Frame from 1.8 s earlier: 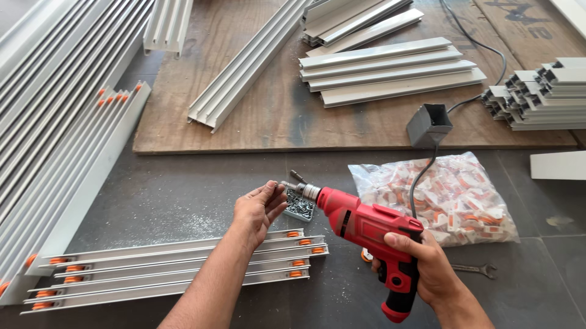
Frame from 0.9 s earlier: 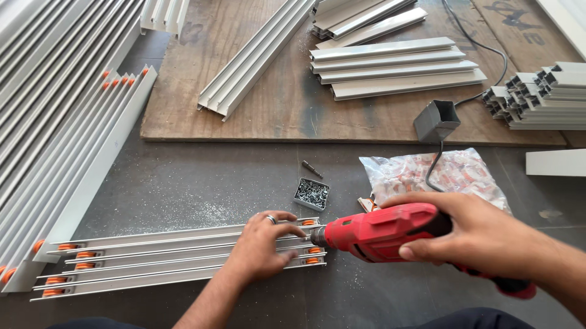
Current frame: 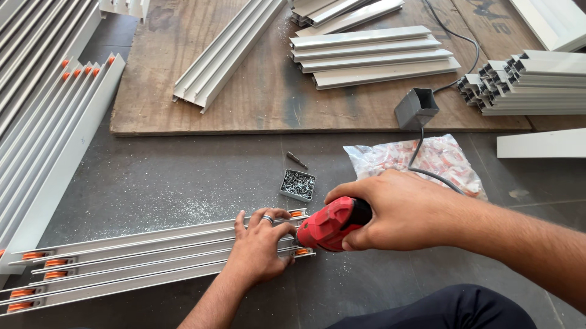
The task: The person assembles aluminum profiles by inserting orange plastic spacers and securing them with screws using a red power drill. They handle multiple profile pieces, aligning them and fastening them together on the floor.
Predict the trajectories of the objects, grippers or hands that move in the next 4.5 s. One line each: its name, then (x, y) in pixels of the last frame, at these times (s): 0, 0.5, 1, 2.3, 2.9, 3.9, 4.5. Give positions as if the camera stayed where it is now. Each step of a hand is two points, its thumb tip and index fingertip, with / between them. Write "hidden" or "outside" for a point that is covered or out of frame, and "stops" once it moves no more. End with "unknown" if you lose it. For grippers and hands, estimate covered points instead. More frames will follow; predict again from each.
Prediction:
red power drill: (331, 225) (327, 224) (323, 223) (304, 239) (311, 239) (390, 204) (376, 212)
left hand: (290, 264)/(296, 232) (290, 263)/(294, 233) (290, 262)/(294, 231) (292, 261)/(290, 223) (291, 261)/(289, 224) (294, 182)/(290, 180) (281, 174)/(285, 176)
right hand: (346, 248)/(331, 203) (344, 249)/(324, 206) (339, 250)/(319, 209) (334, 260)/(304, 224) (350, 259)/(304, 226) (406, 207)/(393, 197) (392, 222)/(377, 208)

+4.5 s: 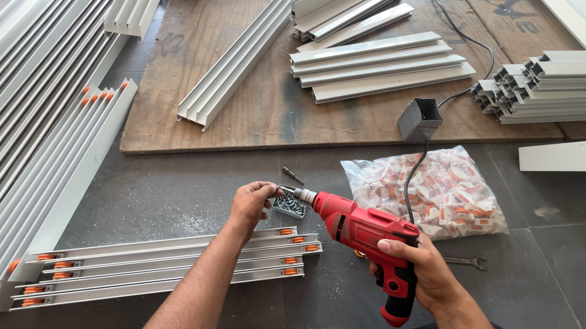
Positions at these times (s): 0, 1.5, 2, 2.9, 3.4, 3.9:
red power drill: (368, 232) (345, 233) (336, 232) (319, 234) (312, 238) (309, 238)
left hand: (273, 189)/(278, 191) (302, 282)/(309, 239) (302, 283)/(309, 234) (304, 279)/(303, 230) stops
right hand: (383, 244)/(370, 226) (357, 259)/(342, 206) (355, 260)/(338, 210) (337, 266)/(324, 217) (340, 267)/(318, 226) (339, 265)/(313, 224)

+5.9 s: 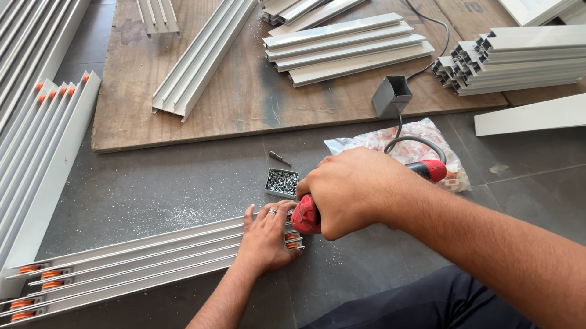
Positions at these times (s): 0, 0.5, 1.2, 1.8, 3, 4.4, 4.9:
red power drill: (307, 215) (304, 209) (303, 211) (301, 210) (378, 188) (375, 200) (352, 192)
left hand: (299, 254)/(293, 203) (320, 233)/(315, 180) (325, 242)/(324, 184) (322, 242)/(320, 181) (290, 193)/(284, 183) (277, 200)/(283, 191) (296, 259)/(296, 204)
right hand: (338, 224)/(318, 204) (331, 231)/(314, 200) (327, 233)/(311, 202) (331, 235)/(314, 205) (391, 190)/(381, 177) (390, 214)/(378, 183) (361, 211)/(342, 175)

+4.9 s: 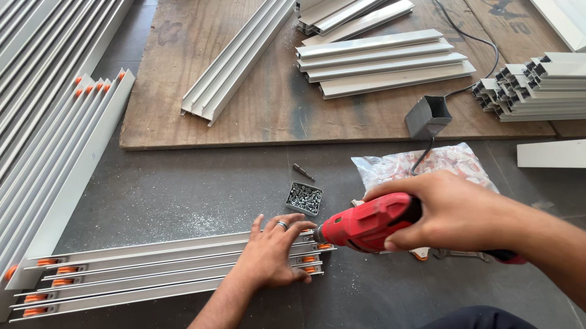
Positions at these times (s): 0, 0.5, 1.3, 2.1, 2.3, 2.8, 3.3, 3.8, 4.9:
red power drill: (375, 224) (348, 220) (328, 222) (322, 223) (321, 223) (324, 225) (320, 222) (318, 224) (360, 225)
left hand: (307, 284)/(311, 224) (306, 284)/(310, 226) (306, 279)/(304, 218) (307, 278)/(303, 219) (306, 278)/(303, 219) (305, 275)/(304, 217) (324, 254)/(319, 211) (325, 254)/(316, 215) (295, 249)/(288, 224)
right hand: (385, 247)/(365, 202) (367, 247)/(347, 197) (349, 247)/(338, 210) (350, 248)/(327, 216) (350, 244)/(334, 217) (354, 248)/(334, 214) (344, 246)/(333, 217) (339, 247)/(327, 217) (386, 266)/(350, 203)

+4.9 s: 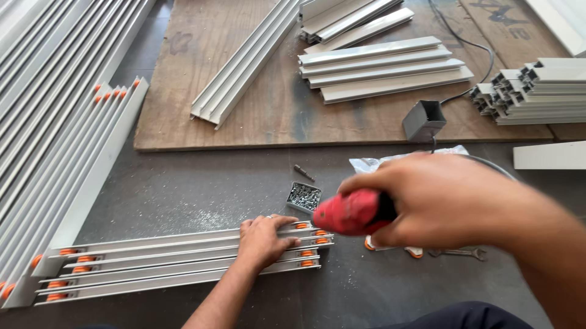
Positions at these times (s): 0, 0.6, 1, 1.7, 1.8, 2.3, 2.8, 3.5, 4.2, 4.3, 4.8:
red power drill: (355, 213) (390, 208) (385, 205) (381, 206) (380, 206) (367, 217) (364, 219) (356, 220) (376, 208) (369, 204) (330, 200)
small metal screw: hidden hidden hidden hidden (295, 188) (274, 187) (275, 197) (268, 187) (288, 208) hidden hidden
left hand: (300, 243)/(295, 221) (305, 207)/(302, 197) (307, 196)/(302, 194) (297, 191)/(299, 190) (292, 188)/(295, 183) (271, 184)/(269, 179) (275, 191)/(276, 186) (261, 186)/(264, 182) (282, 209)/(284, 205) (286, 218)/(288, 214) (290, 234)/(295, 224)
right hand: (378, 248)/(347, 195) (401, 204)/(393, 190) (393, 202)/(384, 196) (388, 205)/(379, 202) (388, 206)/(379, 204) (379, 219)/(366, 212) (377, 225)/(364, 213) (372, 221)/(357, 208) (384, 228)/(377, 198) (389, 228)/(371, 189) (344, 225)/(334, 192)

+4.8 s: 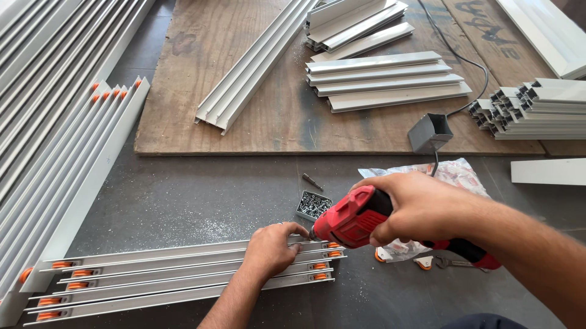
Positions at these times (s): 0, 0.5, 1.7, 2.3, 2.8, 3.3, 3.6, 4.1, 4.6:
red power drill: (355, 218) (347, 219) (326, 227) (319, 224) (317, 229) (385, 199) (431, 226) (417, 223) (417, 220)
bunch of aluminum profiles with orange rollers: (188, 280) (188, 280) (188, 280) (188, 280) (188, 280) (188, 280) (203, 267) (163, 260) (106, 221)
left hand: (299, 247)/(304, 236) (301, 246)/(303, 234) (311, 293)/(296, 230) (310, 287)/(295, 229) (310, 287)/(294, 231) (303, 289)/(288, 216) (219, 295)/(236, 228) (196, 275)/(193, 216) (129, 236)/(98, 181)
right hand: (372, 246)/(358, 209) (368, 249)/(346, 203) (343, 254)/(334, 214) (340, 257)/(322, 211) (344, 251)/(316, 214) (393, 212)/(383, 181) (458, 228)/(442, 224) (437, 227)/(425, 220) (438, 222)/(429, 220)

